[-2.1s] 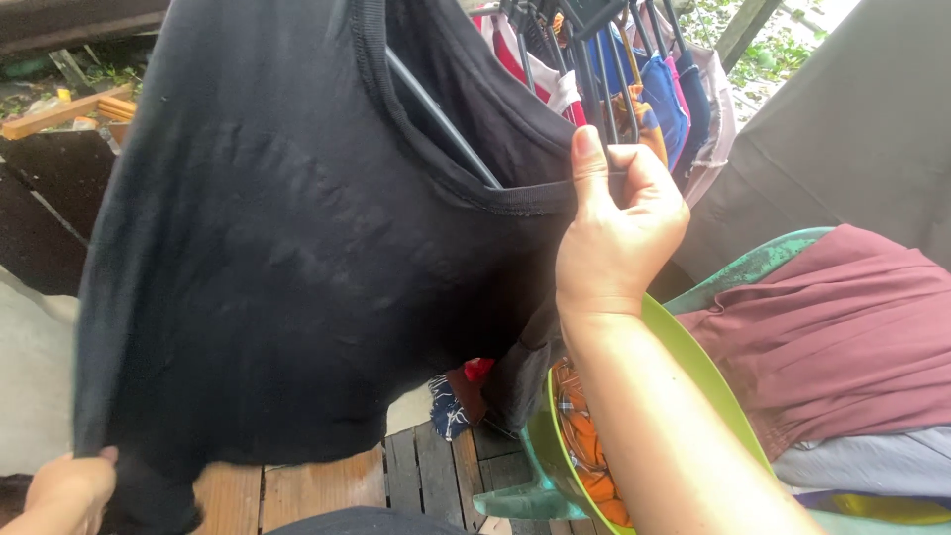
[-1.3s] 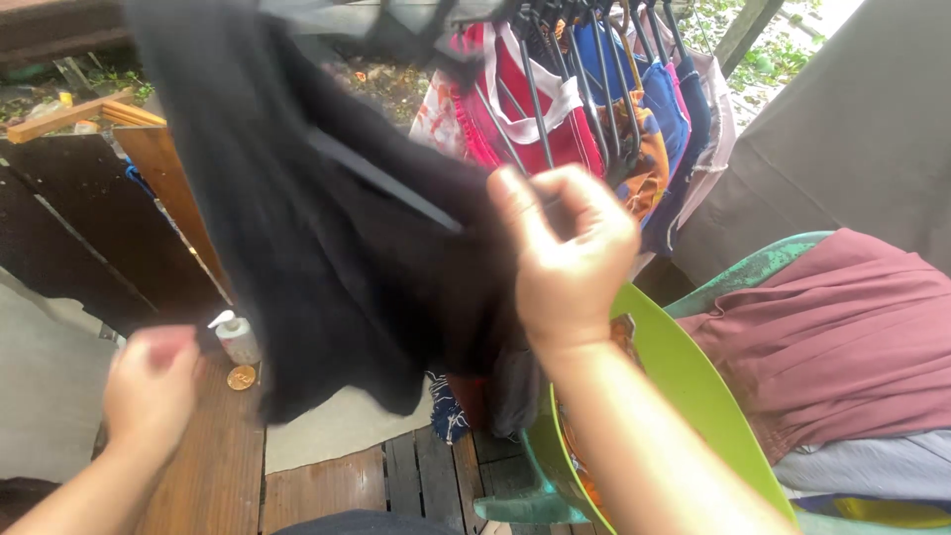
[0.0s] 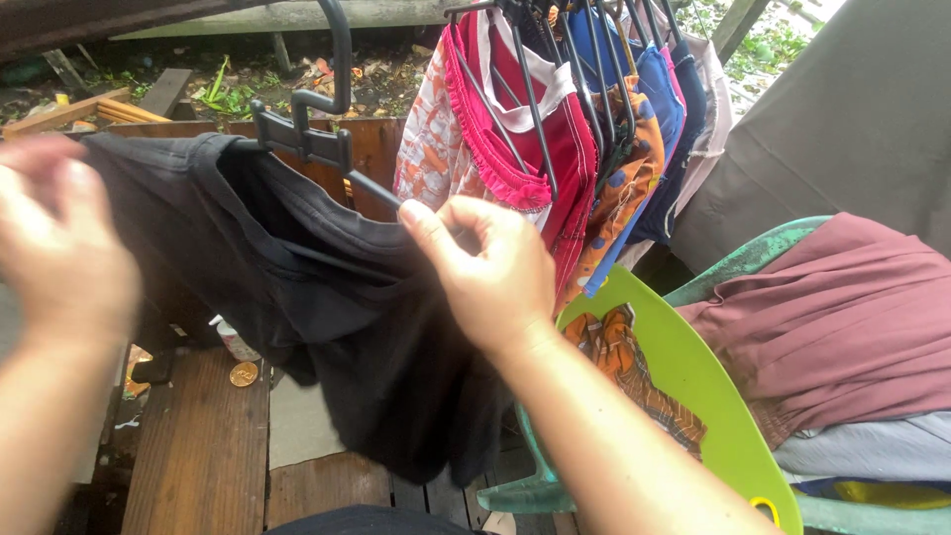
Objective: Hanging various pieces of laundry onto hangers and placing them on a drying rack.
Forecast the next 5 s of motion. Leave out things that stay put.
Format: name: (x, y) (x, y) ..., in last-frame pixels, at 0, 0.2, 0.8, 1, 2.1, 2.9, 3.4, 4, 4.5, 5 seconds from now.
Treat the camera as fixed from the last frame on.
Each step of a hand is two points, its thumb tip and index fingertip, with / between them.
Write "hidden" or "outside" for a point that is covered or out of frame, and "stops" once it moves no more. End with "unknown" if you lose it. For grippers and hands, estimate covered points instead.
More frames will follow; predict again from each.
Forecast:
black T-shirt: (357, 305) (344, 298) (339, 325) (355, 332) (332, 301) (355, 327) (361, 317) (372, 281) (422, 286) (406, 351)
black plastic hanger: (305, 137) (324, 134) (334, 119) (348, 118) (275, 65) (297, 131) (370, 106) (385, 64) (359, 71) (293, 116)
left hand: (81, 168)/(93, 175) (86, 166)/(113, 166) (170, 166)/(166, 144) (167, 170)/(179, 149) (140, 138)/(153, 133) (170, 183)/(180, 190) (180, 240)/(193, 225) (197, 343)/(98, 325) (358, 273)/(359, 172) (359, 190)/(355, 159)
right hand: (411, 212)/(440, 251) (430, 197)/(466, 236) (453, 181)/(480, 216) (462, 180)/(485, 217) (466, 180)/(480, 157) (434, 223)/(459, 166) (464, 216)/(490, 238) (478, 172)/(507, 195) (445, 188)/(478, 210) (375, 220)/(375, 233)

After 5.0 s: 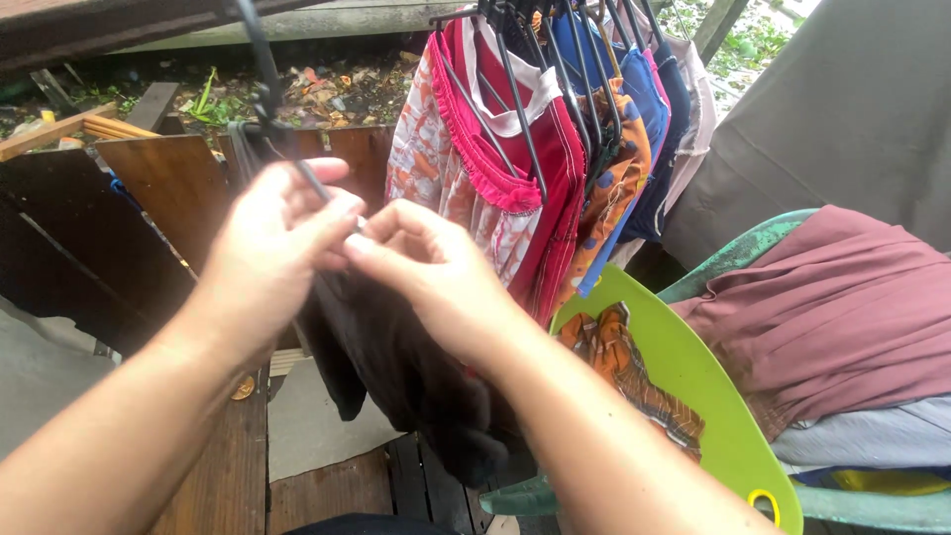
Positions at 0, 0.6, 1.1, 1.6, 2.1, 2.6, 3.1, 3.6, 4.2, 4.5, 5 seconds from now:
black T-shirt: (401, 364) (321, 311) (385, 362) (329, 337) (310, 412) (268, 257) (261, 243) (317, 237) (420, 188) (492, 289) (524, 271)
black plastic hanger: (278, 131) (188, 53) (136, 73) (143, 71) (157, 96) (178, 129) (180, 100) (240, 74) (385, 37) (474, 27) (518, 21)
left hand: (348, 203)/(344, 171) (259, 101)/(252, 66) (216, 118)/(206, 103) (225, 119)/(222, 119) (212, 138)/(213, 136) (204, 209)/(240, 196) (266, 293)/(195, 196) (314, 280)/(241, 176) (421, 243)/(355, 134) (485, 211)/(423, 109) (521, 192)/(471, 85)
right hand: (365, 234)/(365, 246) (319, 382)/(324, 358) (496, 309)/(479, 283) (420, 291)/(381, 274) (231, 303)/(255, 268) (224, 338)/(264, 297) (249, 338)/(281, 307) (300, 332)/(323, 293) (397, 277)/(419, 262) (466, 242)/(477, 233) (516, 205)/(514, 208)

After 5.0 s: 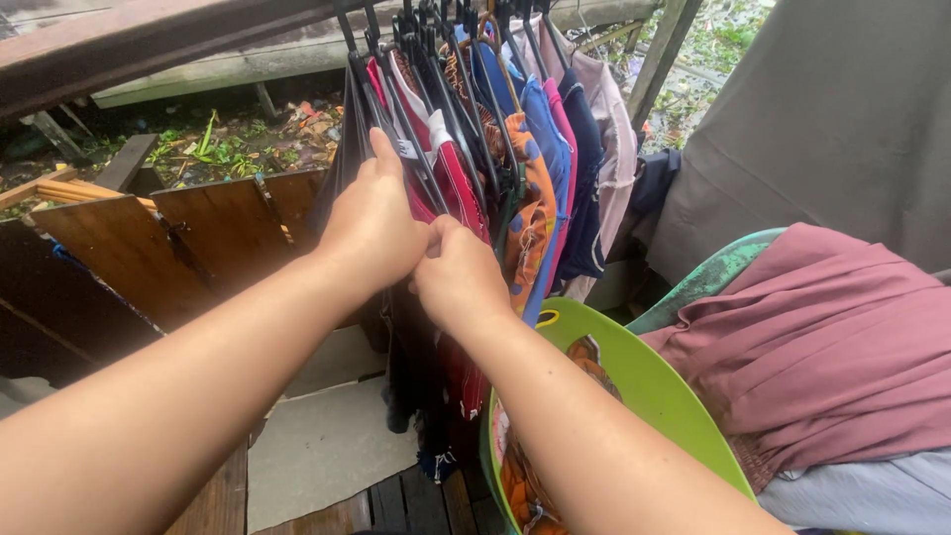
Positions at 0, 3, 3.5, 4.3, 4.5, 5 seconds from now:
black T-shirt: (401, 327) (426, 242) stops
black plastic hanger: (358, 71) (282, 60) (282, 60) hidden hidden hidden
black plastic hanger: hidden outside outside outside (95, 338) (383, 345)
right hand: (412, 250)/(416, 251) outside outside outside/(40, 484) outside/(171, 518) (427, 483)/(423, 471)

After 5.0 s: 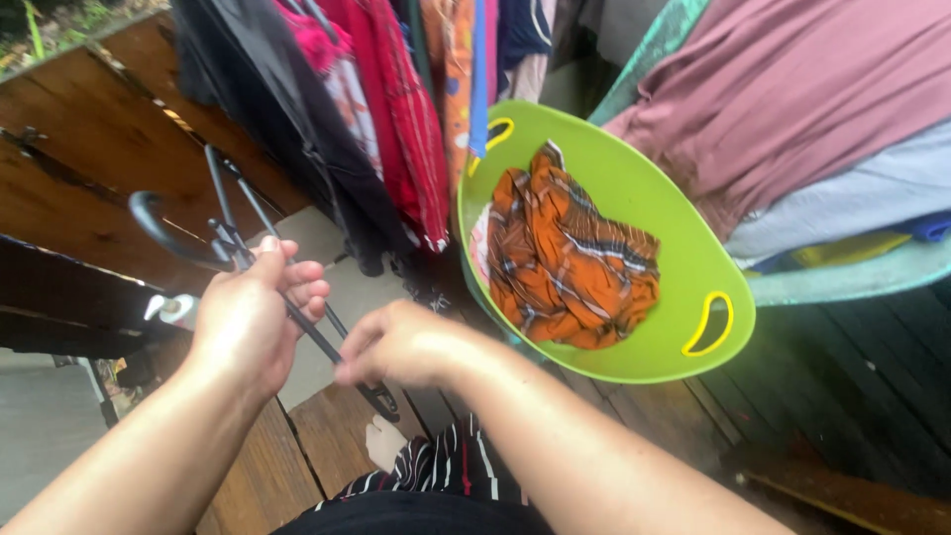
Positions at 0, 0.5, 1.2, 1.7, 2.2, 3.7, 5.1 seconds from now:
black plastic hanger: (235, 250) (356, 233) (420, 228) (445, 286) (395, 313) (378, 306) (409, 230)
orange plaid cloth: (565, 253) (565, 253) (540, 213) (523, 195) (469, 253) (494, 286) (586, 326)
left hand: (266, 241)/(292, 251) (381, 238)/(391, 249) (444, 225)/(432, 233) (448, 212)/(473, 232) (389, 304)/(402, 271) (435, 247)/(451, 262) (426, 258)/(439, 261)
right hand: (346, 374)/(344, 364) (501, 253)/(494, 249) (502, 254)/(506, 262) (483, 215)/(458, 226) (516, 194)/(483, 212) (491, 211)/(481, 230) (600, 262)/(599, 235)

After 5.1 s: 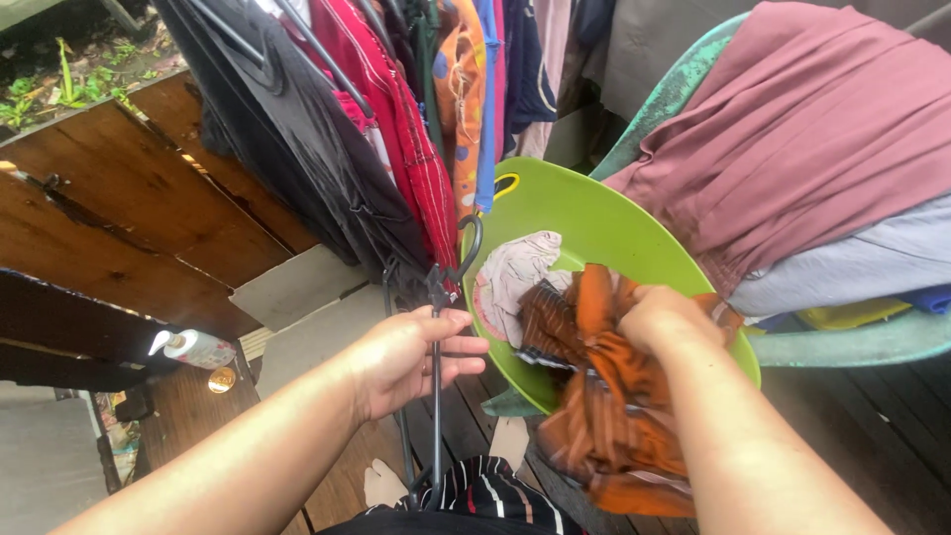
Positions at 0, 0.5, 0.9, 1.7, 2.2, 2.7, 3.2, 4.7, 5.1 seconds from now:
black T-shirt: (305, 149) (305, 149) (305, 149) (305, 149) (305, 149) (305, 149) (235, 192) (267, 385) (267, 385)
black plastic hanger: (438, 290) (441, 285) (434, 274) (411, 298) (408, 336) (409, 317) (256, 415) outside outside
orange plaid cloth: (624, 394) (644, 344) (496, 476) stops
small white-pink garment: (516, 279) (516, 279) (516, 279) (471, 282) (507, 337) (521, 381) stops
floral garment with pink ruffle: (364, 126) (364, 126) (364, 126) (364, 126) (364, 126) (364, 126) (281, 185) outside outside
red shirt with white collar: (401, 126) (401, 126) (401, 126) (401, 126) (401, 126) (401, 126) (401, 126) (401, 126) (290, 158)
left hand: (454, 318)/(467, 321) (467, 306)/(480, 308) (471, 286)/(463, 277) (440, 311)/(447, 308) (419, 334)/(439, 333) (434, 316)/(452, 317) (269, 398)/(285, 406) outside outside
right hand: (637, 322)/(634, 291) (583, 317)/(625, 304) (495, 307)/(490, 292) (484, 327)/(488, 290) (508, 299)/(512, 315) (441, 266)/(426, 308) (277, 114)/(289, 120) (217, 79)/(169, 1) (286, 69)/outside

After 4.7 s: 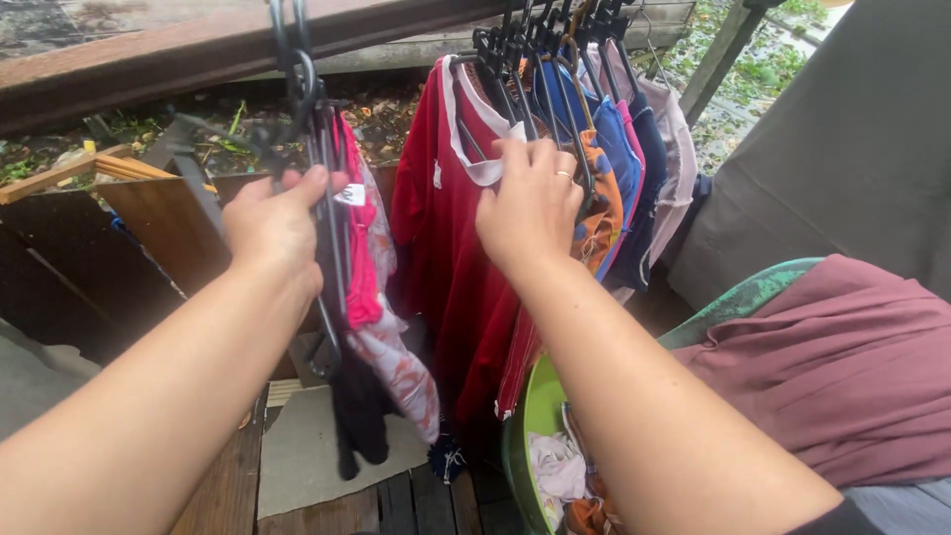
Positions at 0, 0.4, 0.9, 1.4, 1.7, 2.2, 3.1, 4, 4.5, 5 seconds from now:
black plastic hanger: (275, 156) (247, 170) (195, 159) (248, 142) (207, 132) (446, 96) (417, 91) (562, 93) (610, 95) (656, 68)
red shirt with white collar: (453, 238) (463, 237) (454, 258) (438, 274) (445, 306) (425, 385) stops
brown corduroy shorts: hidden hidden (507, 152) (507, 152) (507, 152) (489, 271) (446, 350) stops
green garment: hidden hidden (573, 220) (573, 220) (573, 220) (534, 268) (475, 341) (405, 153) stops
bunch of orange dotted, blue and pink clothes: (612, 193) (612, 193) (612, 193) (612, 193) (612, 193) (612, 193) (612, 193) (517, 292) (538, 303) (548, 292)
pale pink garment: (672, 163) (672, 163) (672, 163) (672, 163) (672, 163) (672, 163) (672, 163) (672, 163) (610, 212) (643, 205)
left hand: (325, 172)/(312, 172) (312, 203)/(308, 182) (293, 193)/(268, 188) (297, 217)/(290, 206) (302, 219)/(276, 186) (449, 163)/(436, 91) (436, 143)/(447, 124) (562, 140)/(547, 116) (606, 145)/(583, 119) (674, 133)/(685, 120)
right hand: (485, 192)/(486, 150) (516, 195)/(522, 124) (469, 215)/(474, 159) (439, 228)/(446, 170) (408, 246)/(409, 188) (497, 191)/(509, 158) (414, 243)/(404, 208) (546, 181)/(543, 156) (603, 147)/(622, 107) (647, 128)/(634, 137)

